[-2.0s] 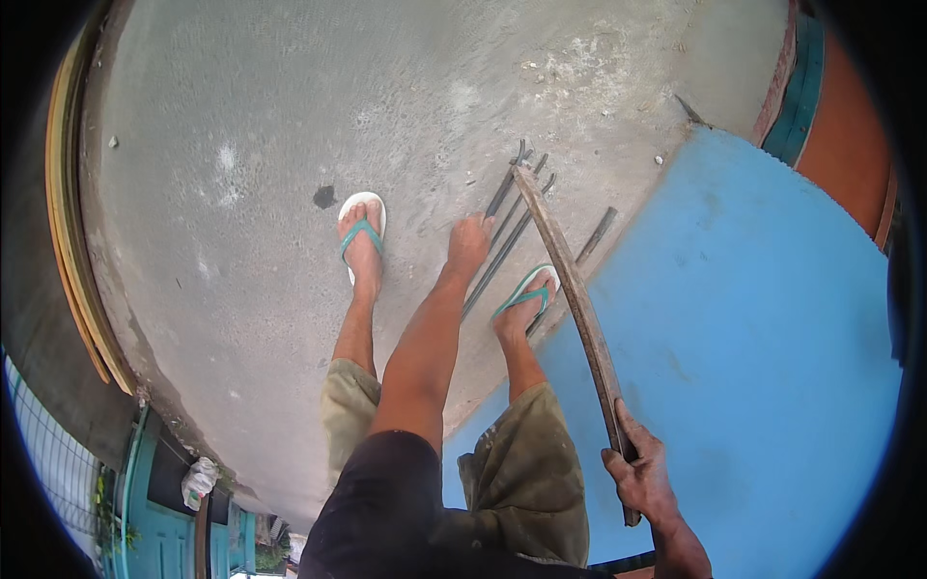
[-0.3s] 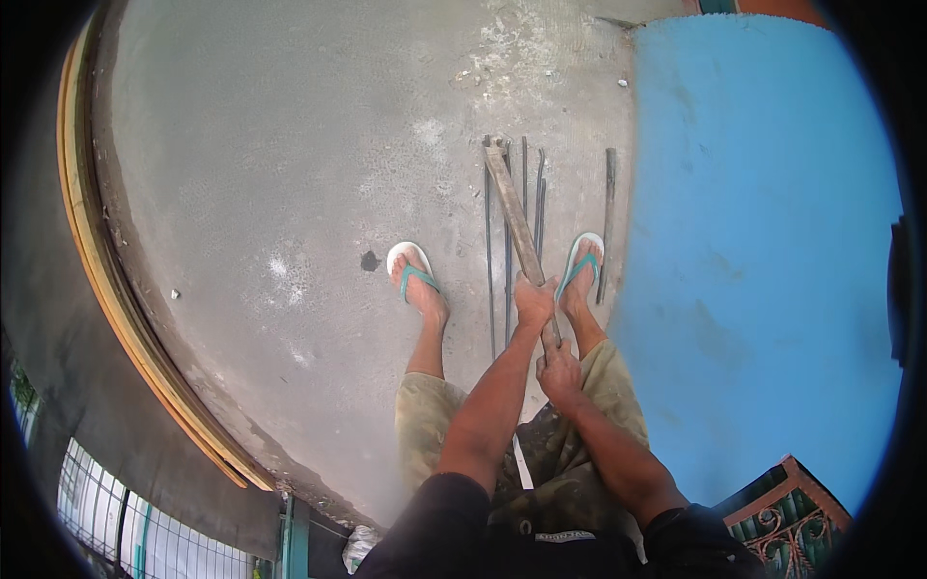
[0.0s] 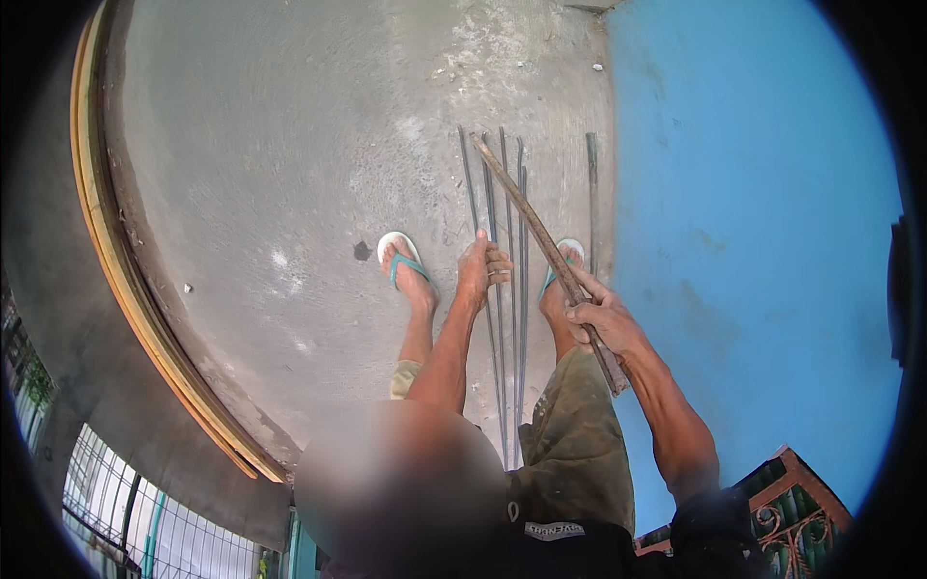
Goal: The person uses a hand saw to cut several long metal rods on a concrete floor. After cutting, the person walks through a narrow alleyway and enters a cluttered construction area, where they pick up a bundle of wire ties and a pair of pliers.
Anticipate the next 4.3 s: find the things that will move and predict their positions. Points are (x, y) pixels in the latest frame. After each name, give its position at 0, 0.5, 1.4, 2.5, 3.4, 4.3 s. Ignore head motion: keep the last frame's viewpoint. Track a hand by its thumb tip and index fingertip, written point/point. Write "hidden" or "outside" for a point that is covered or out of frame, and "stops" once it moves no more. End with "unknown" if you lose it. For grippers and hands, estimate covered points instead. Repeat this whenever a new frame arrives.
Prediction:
long rusty rebar bending bar: (547, 246) (573, 257) (575, 247) (482, 70) (469, 63) (495, 14)
short gray metal pipe: (594, 210) (594, 210) (594, 210) (598, 156) (574, 127) (574, 127)
long thin steel rod: (488, 311) (491, 278) (498, 250) (498, 250) (493, 245) (483, 233)
left hand: (485, 233)/(496, 249) (465, 202)/(450, 196) (570, 274)/(540, 234) (428, 9)/(432, 49) (449, 54)/(433, 69) outside
right hand: (574, 317)/(567, 272) (579, 360)/(568, 337) (567, 324)/(559, 321) (592, 186)/(598, 174) (466, 193)/(472, 193) (539, 180)/(552, 173)

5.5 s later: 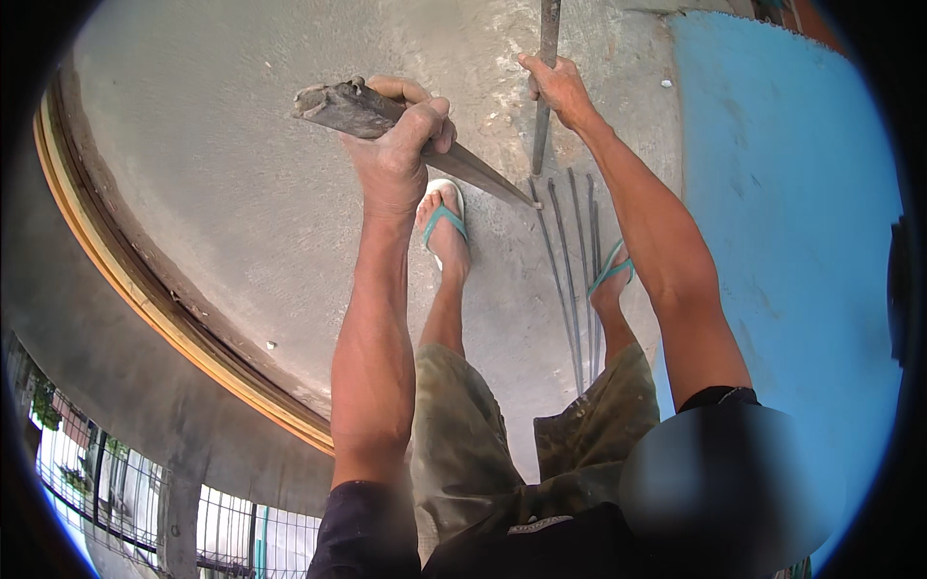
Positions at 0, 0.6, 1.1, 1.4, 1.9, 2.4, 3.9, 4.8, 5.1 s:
long rusty rebar bending bar: (461, 162) (465, 172) (474, 197) (468, 192) (451, 138) (486, 122) (597, 182) (600, 237) (630, 223)
short gray metal pipe: (546, 80) (569, 112) (600, 97) (546, 53) (516, 76) (505, 83) (688, 331) (598, 284) (586, 292)
left hand: (440, 104)/(426, 103) (462, 110)/(457, 114) (458, 172)/(450, 165) (482, 203)/(466, 198) (503, 204)/(453, 180) (559, 185)/(493, 153) (590, 65)/(577, 76) (562, 220)/(535, 243) (591, 199)/(543, 213)
right hand: (519, 60)/(531, 78) (543, 44)/(560, 62) outside/(599, 22) outside outside outside (652, 361)/(636, 368) (581, 377)/(586, 365) (574, 382)/(578, 374)

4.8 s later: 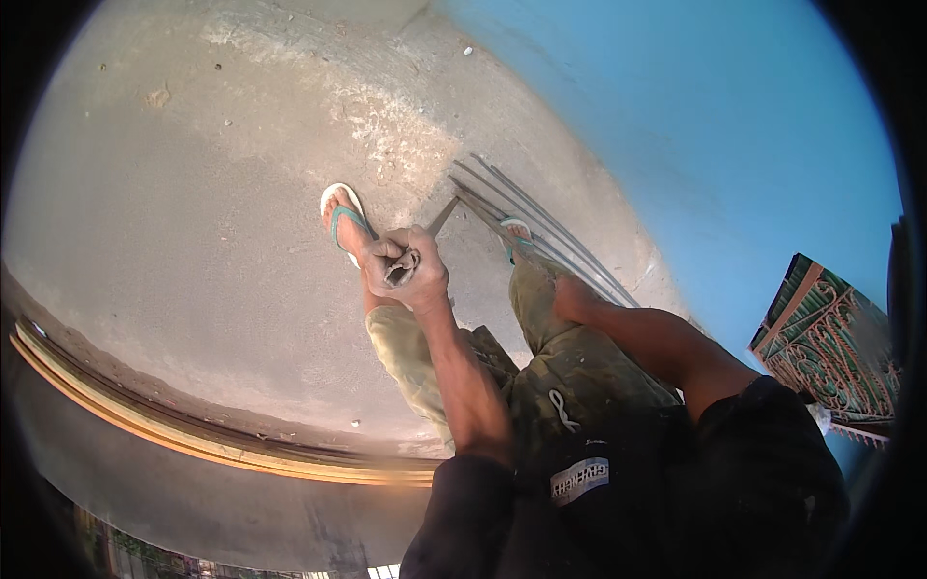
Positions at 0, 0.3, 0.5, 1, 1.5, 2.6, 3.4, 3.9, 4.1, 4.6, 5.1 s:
long rusty rebar bending bar: (435, 229) (447, 208) (462, 198) (508, 228) (490, 204) (495, 208) (496, 204) (470, 201) (465, 199) (444, 191) (444, 179)
short gray metal pipe: (507, 236) (521, 240) (526, 238) (537, 257) (465, 141) (465, 141) (465, 141) (465, 141) (465, 141) (465, 141) (524, 132)
long thin steel rod: (506, 221) (506, 221) (506, 221) (506, 221) (544, 242) (541, 241) (555, 248) (555, 249) (554, 249) (556, 250) (536, 240)
left hand: (410, 237)/(400, 259) (406, 221)/(386, 247) (421, 204)/(397, 227) (505, 252)/(488, 259) (465, 236)/(456, 246) (483, 230)/(473, 242) (463, 203)/(460, 224) (404, 191)/(406, 221) (394, 186)/(398, 217) (353, 161)/(359, 186) (402, 157)/(393, 177)
right hand: (560, 301)/(562, 291) (572, 308)/(573, 300) (579, 291)/(577, 284) (552, 336)/(557, 323) (488, 218)/(491, 211) (483, 214)/(486, 206) (483, 212)/(492, 202) (485, 214)/(493, 197) (483, 215)/(492, 197) (484, 214)/(493, 197) (574, 192)/(559, 170)

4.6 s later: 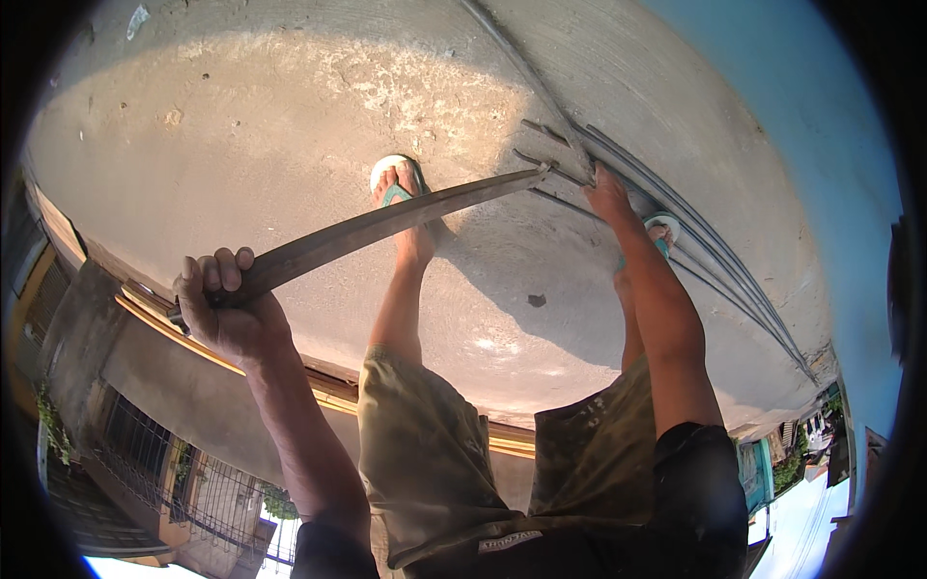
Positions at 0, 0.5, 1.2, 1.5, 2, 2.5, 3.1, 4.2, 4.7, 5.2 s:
long rusty rebar bending bar: (398, 217) (283, 266) (268, 265) (257, 260) (276, 259) (284, 263) (267, 268) (339, 316) (339, 303) (319, 363)
short gray metal pipe: (529, 75) (500, 83) (376, 71) (367, 78) (397, 68) (425, 78) (422, 83) (508, 257) (478, 326) (590, 308)
long thin steel rod: (684, 253) (609, 284) stops
left hand: (182, 264)/(199, 291) (226, 239)/(228, 271) (278, 277)/(264, 297) (270, 281)/(253, 300) (261, 277)/(234, 295) (246, 342)/(231, 314) (246, 271)/(224, 299) (211, 260)/(217, 289) (272, 236)/(275, 260) (310, 318)/(302, 358)
right hand: (585, 187)/(600, 161) (620, 280)/(607, 185) (215, 61)/(247, 66) (231, 65)/(258, 76) (267, 56)/(281, 65) (279, 74)/(304, 62) (291, 72)/(312, 78) (473, 313)/(520, 318) (565, 325)/(584, 332) (684, 327)/(698, 301)

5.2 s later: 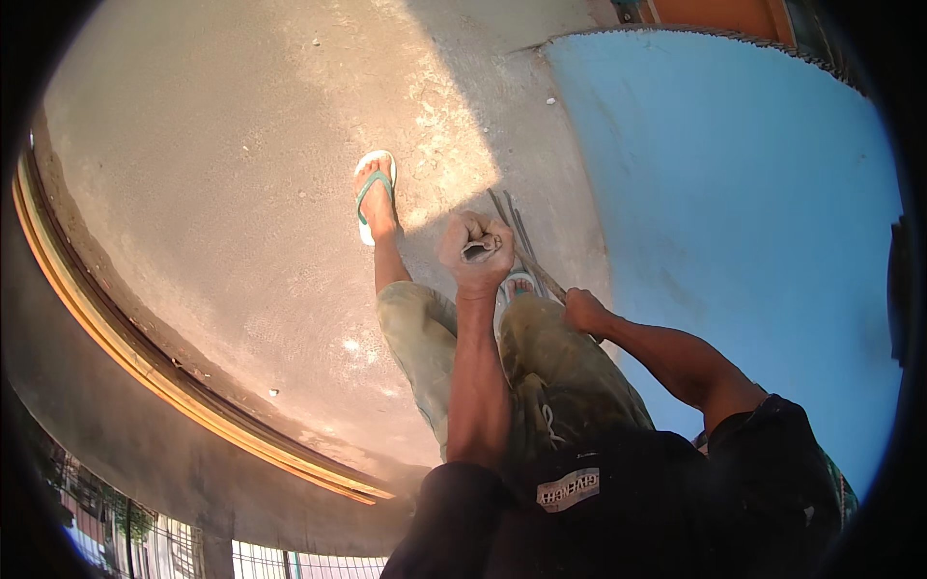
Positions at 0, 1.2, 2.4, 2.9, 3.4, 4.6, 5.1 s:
long rusty rebar bending bar: (479, 246) (591, 276) (546, 240) (533, 239) (516, 233) (494, 193) (477, 184)
short gray metal pipe: (547, 281) (546, 296) (509, 188) (509, 188) (509, 188) (582, 141) (460, 118)
long thin steel rod: (519, 253) (519, 253) (541, 300) (528, 296) (536, 310) (549, 293) (549, 293)
left hand: (494, 221)/(479, 238) (575, 290)/(572, 289) (546, 241)/(542, 241) (553, 254)/(540, 257) (520, 213)/(510, 225) (480, 176)/(465, 184) (481, 192)/(466, 194)
right hand: (570, 311)/(575, 303) (529, 354)/(530, 346) (509, 257)/(515, 249) (497, 252)/(503, 244) (492, 255)/(500, 246) (617, 159)/(607, 152) (435, 35)/(439, 53)

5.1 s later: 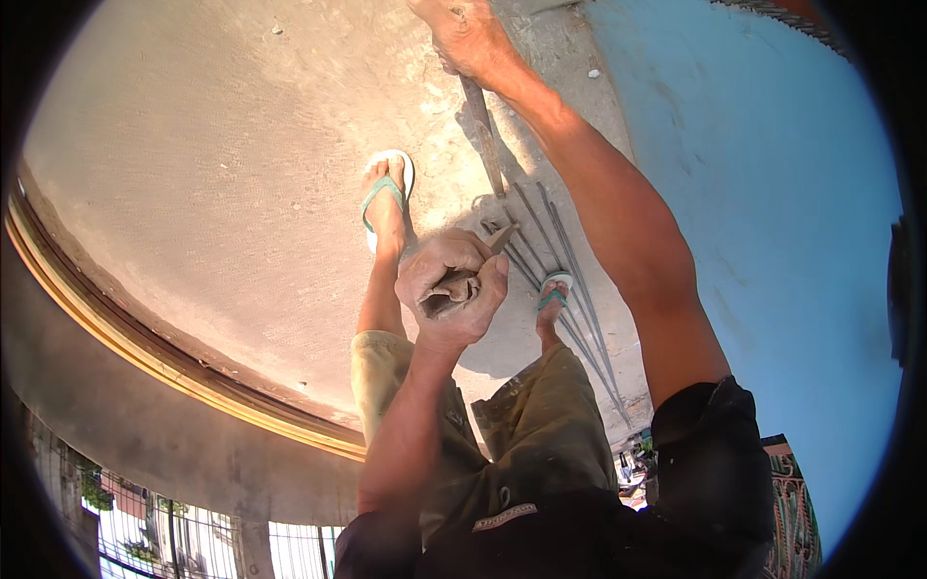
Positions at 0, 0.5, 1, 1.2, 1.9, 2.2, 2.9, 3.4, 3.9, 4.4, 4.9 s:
long rusty rebar bending bar: (491, 248) (460, 236) (445, 241) (444, 245) (438, 254) (440, 264) (500, 286) (479, 266) (524, 312) (502, 241) (525, 261)
short gray metal pipe: (475, 104) (465, 116) (465, 127) (468, 128) (471, 128) (462, 131) (445, 118) (457, 75) (532, 187) (609, 348) (594, 311)
left hand: (498, 258)/(474, 267) (503, 282)/(477, 285) (512, 292)/(482, 296) (508, 294)/(482, 294) (503, 288)/(478, 294) (510, 301)/(487, 309) (528, 254)/(509, 285) (493, 226)/(477, 249) (536, 215)/(516, 254) (465, 165)/(472, 188) (499, 191)/(483, 209)
right hand: (417, 1)/(430, 25) (385, 25)/(404, 44) (378, 32)/(384, 45) (375, 47)/(388, 55) (384, 36)/(384, 37) (379, 39)/(379, 44) (368, 55)/(364, 51) (406, 27)/(406, 41) (441, 58)/(448, 70) (634, 384)/(622, 380) (611, 361)/(605, 334)

